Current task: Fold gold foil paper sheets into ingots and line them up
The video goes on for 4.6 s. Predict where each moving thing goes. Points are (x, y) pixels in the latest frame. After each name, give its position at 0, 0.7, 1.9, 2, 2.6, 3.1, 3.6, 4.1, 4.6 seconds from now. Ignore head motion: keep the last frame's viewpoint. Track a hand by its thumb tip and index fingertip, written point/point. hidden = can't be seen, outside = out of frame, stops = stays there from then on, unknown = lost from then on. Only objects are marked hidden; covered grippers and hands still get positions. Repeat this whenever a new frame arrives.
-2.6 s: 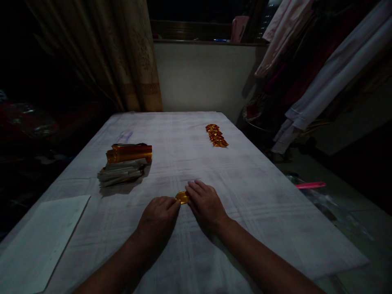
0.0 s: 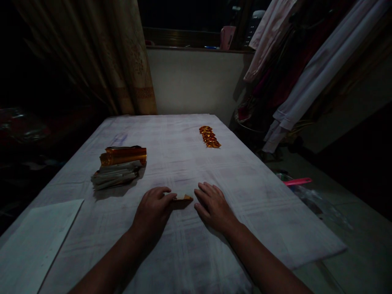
gold foil paper sheet: (182, 199) (181, 191) (178, 191) (179, 191) (183, 195) stops
left hand: (172, 202)/(175, 196) (181, 208)/(186, 210) (177, 204)/(181, 204) (176, 203)/(181, 204) (175, 217)/(182, 209) (174, 219)/(183, 207) (175, 218)/(185, 209) stops
right hand: (199, 204)/(194, 192) (200, 202)/(187, 189) (187, 197)/(184, 195) (185, 200)/(185, 199) (185, 211)/(184, 210) (187, 204)/(188, 206) (186, 202)/(188, 205) (186, 201)/(189, 204) (188, 202)/(187, 201)

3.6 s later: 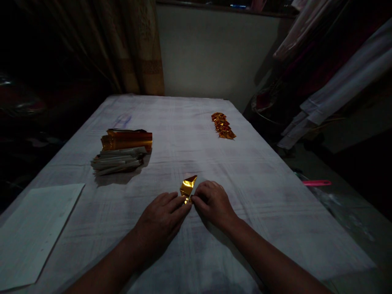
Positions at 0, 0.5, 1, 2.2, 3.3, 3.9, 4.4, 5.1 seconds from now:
left hand: (182, 215)/(193, 206) (181, 215)/(192, 207) (182, 215)/(193, 207) (184, 214)/(192, 208) (178, 204)/(185, 200) (187, 204)/(187, 208) (179, 208)/(186, 207) (183, 212)/(194, 200)
right hand: (193, 196)/(196, 200) (193, 196)/(197, 200) (195, 196)/(195, 195) (197, 212)/(189, 196) (213, 200)/(201, 185) (212, 199)/(199, 189) (194, 203)/(191, 203) (197, 196)/(197, 198)

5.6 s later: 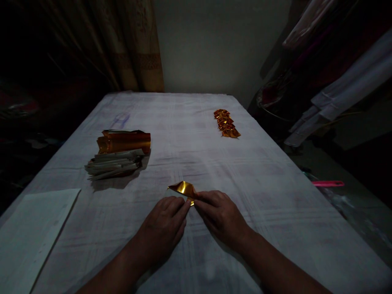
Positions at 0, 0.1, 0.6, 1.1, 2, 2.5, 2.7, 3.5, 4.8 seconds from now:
left hand: (183, 218)/(194, 204) (182, 218)/(194, 204) (181, 218)/(193, 203) (181, 220)/(194, 208) (177, 218)/(187, 212) (159, 207)/(167, 200) (150, 205)/(162, 195) (165, 204)/(176, 194) (173, 200)/(172, 199)
right hand: (200, 207)/(191, 201) (200, 208)/(190, 201) (199, 209)/(189, 200) (198, 213)/(189, 204) (197, 213)/(190, 202) (195, 209)/(189, 201) (195, 210)/(187, 199) (193, 212)/(186, 201) (194, 201)/(193, 200)

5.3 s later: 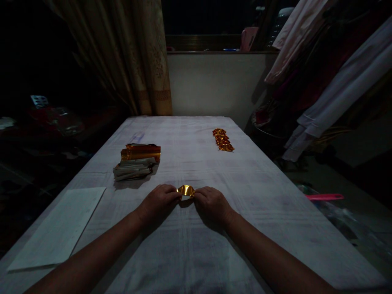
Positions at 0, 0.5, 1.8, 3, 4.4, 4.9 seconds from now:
left hand: (178, 198)/(180, 197) (179, 191)/(179, 193) (178, 190)/(183, 187) (175, 197)/(172, 200) (174, 197)/(181, 193) (172, 203)/(174, 207)
right hand: (197, 198)/(193, 200) (196, 192)/(197, 196) (185, 200)/(185, 184) (190, 198)/(189, 186) (186, 184)/(186, 186) (195, 193)/(191, 191)

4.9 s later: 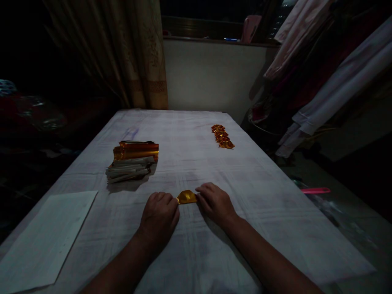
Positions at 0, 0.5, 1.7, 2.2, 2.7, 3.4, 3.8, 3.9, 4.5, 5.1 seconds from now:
gold foil paper sheet: (187, 197) (193, 196) (187, 194) (184, 194) (186, 194) (183, 193) (180, 195) (181, 194) (185, 193) (190, 173)
left hand: (175, 206)/(176, 209) (190, 210)/(193, 194) (179, 192)/(179, 194) (176, 214)/(180, 198) (176, 213)/(180, 196) (172, 217)/(174, 195) (172, 211)/(175, 195) (171, 210)/(174, 194) (179, 197)/(177, 195) (183, 177)/(183, 180)
right hand: (199, 194)/(194, 191) (199, 205)/(193, 198) (193, 199)/(189, 186) (186, 210)/(189, 189) (187, 213)/(188, 189) (190, 209)/(192, 188) (175, 214)/(177, 191) (180, 212)/(183, 190) (192, 207)/(192, 188) (194, 169)/(193, 172)

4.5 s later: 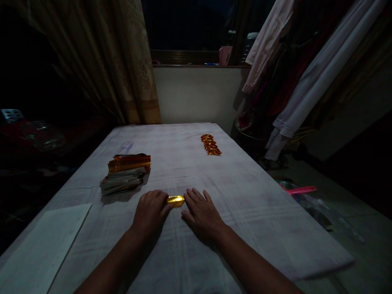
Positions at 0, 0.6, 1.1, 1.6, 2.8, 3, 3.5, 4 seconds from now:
gold foil paper sheet: (176, 200) (180, 180) (180, 176) (180, 179) stops
left hand: (169, 204)/(168, 202) (173, 185)/(174, 187) (172, 180)/(173, 178) (170, 180)/(173, 178) (169, 180)/(169, 183) stops
right hand: (182, 212)/(182, 195) (183, 176)/(183, 180) (185, 175)/(183, 175) (188, 178)/(182, 177) (187, 179)/(182, 180) stops

